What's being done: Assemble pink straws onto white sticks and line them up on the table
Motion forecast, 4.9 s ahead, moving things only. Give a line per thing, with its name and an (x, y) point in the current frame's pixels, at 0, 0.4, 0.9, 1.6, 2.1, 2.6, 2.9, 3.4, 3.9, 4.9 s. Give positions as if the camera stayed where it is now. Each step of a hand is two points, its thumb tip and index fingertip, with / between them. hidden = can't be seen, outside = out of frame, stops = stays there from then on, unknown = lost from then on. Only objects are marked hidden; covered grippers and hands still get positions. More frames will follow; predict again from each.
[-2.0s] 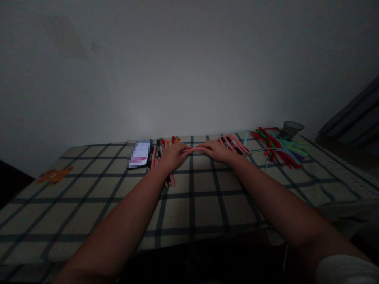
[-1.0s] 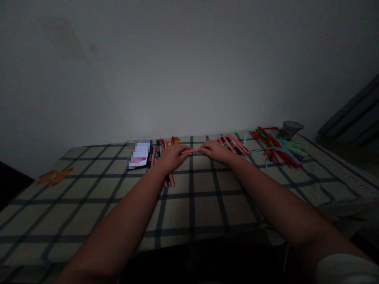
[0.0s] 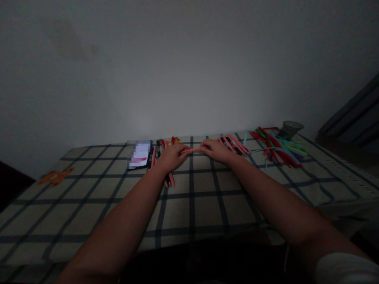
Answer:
pink pen barrel: (198, 149) (198, 149) (198, 150) (200, 145) (205, 141) (206, 146) stops
right hand: (199, 150)/(200, 151) (199, 150)/(200, 151) (199, 150)/(199, 152) (203, 145)/(201, 145) (208, 140)/(204, 138) (203, 145)/(207, 142) (204, 146)/(210, 148) (201, 149)/(200, 150) (204, 148)/(203, 147) (206, 148)/(208, 150)

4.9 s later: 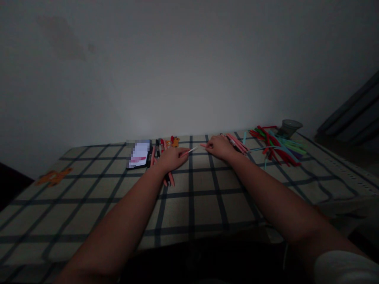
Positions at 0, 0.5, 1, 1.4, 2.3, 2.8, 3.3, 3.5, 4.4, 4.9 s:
thin white refill stick: (194, 148) (194, 149) (194, 151) (196, 148) (198, 142) (206, 140) (202, 150) stops
right hand: (205, 147)/(207, 149) (203, 146)/(209, 147) (198, 147)/(198, 147) (200, 144)/(201, 146) (199, 141)/(197, 144) (204, 135)/(205, 137) (203, 153)/(199, 148) (204, 153)/(199, 148) (206, 154)/(200, 150) (207, 154)/(200, 150)

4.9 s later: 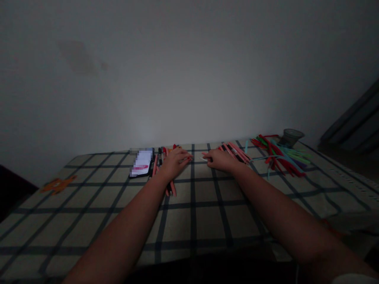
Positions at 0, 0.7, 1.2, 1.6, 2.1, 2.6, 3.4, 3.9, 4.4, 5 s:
thin white refill stick: (205, 159) (203, 153) (201, 150) (200, 150) (200, 150) (199, 152) (197, 155) stops
right hand: (210, 162)/(203, 159) (205, 157)/(203, 157) (205, 144)/(206, 148) (203, 146)/(205, 148) (203, 147)/(204, 148) (200, 153)/(200, 152) (201, 153)/(201, 155) (201, 153)/(205, 159) (210, 149)/(209, 151) (208, 156)/(210, 157)

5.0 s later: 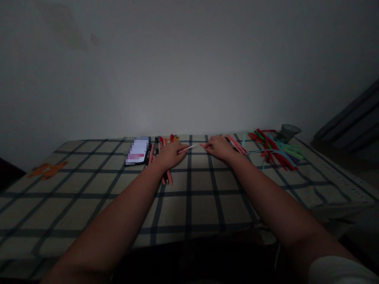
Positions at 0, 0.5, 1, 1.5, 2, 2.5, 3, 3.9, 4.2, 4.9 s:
right hand: (205, 147)/(206, 149) (204, 147)/(206, 149) (202, 148)/(200, 148) (201, 148)/(200, 148) (199, 151)/(197, 151) (202, 144)/(204, 145) (203, 147)/(206, 148) (205, 144)/(203, 144) (204, 145)/(203, 144) (202, 147)/(200, 146)

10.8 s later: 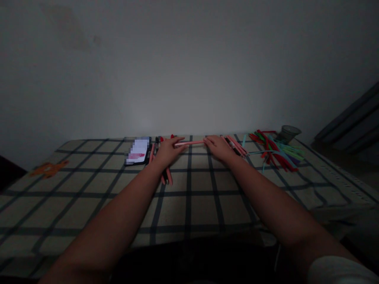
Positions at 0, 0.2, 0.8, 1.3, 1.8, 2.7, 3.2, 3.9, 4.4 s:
pink pen tip section: (181, 144) (175, 135) (163, 139) (162, 142) (163, 142) (166, 139) (168, 140) (201, 140) (223, 123)
pink pen barrel: (197, 142) (193, 141) (177, 150) (177, 150) (177, 149) (180, 150) (185, 151) (198, 158) (225, 141)
left hand: (186, 146)/(184, 138) (181, 136)/(179, 131) (160, 133)/(162, 137) (156, 134)/(157, 140) (156, 134)/(157, 139) (154, 129)/(160, 137) (159, 129)/(166, 141) (198, 156)/(201, 151) (187, 147)/(186, 148)
right hand: (204, 140)/(205, 147) (201, 143)/(202, 149) (198, 148)/(199, 152) (198, 149)/(200, 154) (198, 149)/(200, 154) (194, 153)/(193, 154) (190, 158)/(189, 157) (201, 136)/(197, 141) (221, 127)/(219, 130)

